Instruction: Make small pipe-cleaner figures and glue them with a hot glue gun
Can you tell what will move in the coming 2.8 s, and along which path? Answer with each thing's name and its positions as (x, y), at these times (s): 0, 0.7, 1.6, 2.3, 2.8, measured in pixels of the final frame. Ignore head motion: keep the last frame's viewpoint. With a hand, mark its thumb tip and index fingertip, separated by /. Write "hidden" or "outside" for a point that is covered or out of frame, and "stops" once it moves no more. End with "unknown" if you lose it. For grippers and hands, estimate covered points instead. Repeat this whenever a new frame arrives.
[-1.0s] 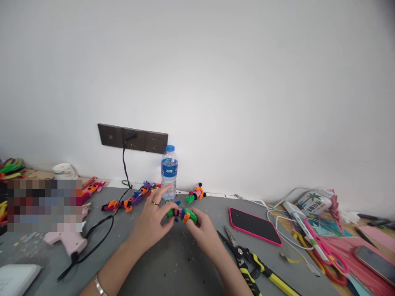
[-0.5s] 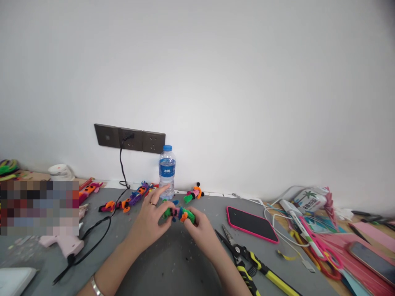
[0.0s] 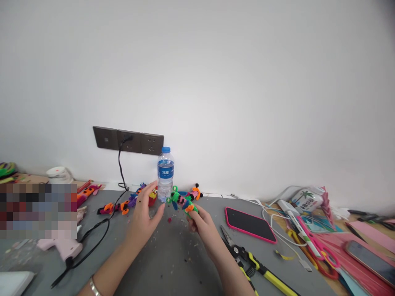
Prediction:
green pipe-cleaner figure with blue arms and orange belt: (183, 203) (194, 192) (167, 219) stops
orange and black pipe-cleaner figure: (114, 209) (114, 209) (110, 209) (114, 210) (125, 210)
left hand: (161, 202)/(157, 183) (143, 198)/(149, 190) (135, 205)/(136, 190) (119, 229)/(131, 195) (122, 216)/(129, 197)
right hand: (187, 210)/(190, 217) (198, 203)/(193, 204) (174, 220)/(180, 223) (182, 214)/(184, 216) (189, 208)/(191, 209)

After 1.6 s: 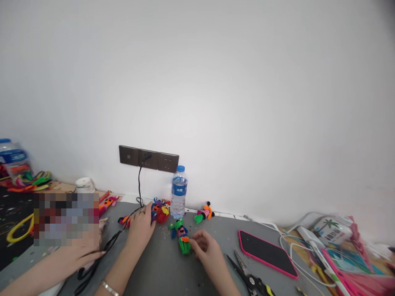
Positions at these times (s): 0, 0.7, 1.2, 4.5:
orange and black pipe-cleaner figure: (128, 220) (131, 222) (142, 224) (153, 233)
pink, red and orange pipe-cleaner figure: (107, 203) (107, 203) (107, 203) (118, 295)
left hand: (150, 219)/(151, 204) (135, 241)/(147, 208) (140, 230)/(145, 210) outside/(102, 289)
right hand: (189, 239)/(194, 242) (196, 234)/(197, 235) (203, 228)/(204, 229) (208, 247)/(207, 249)

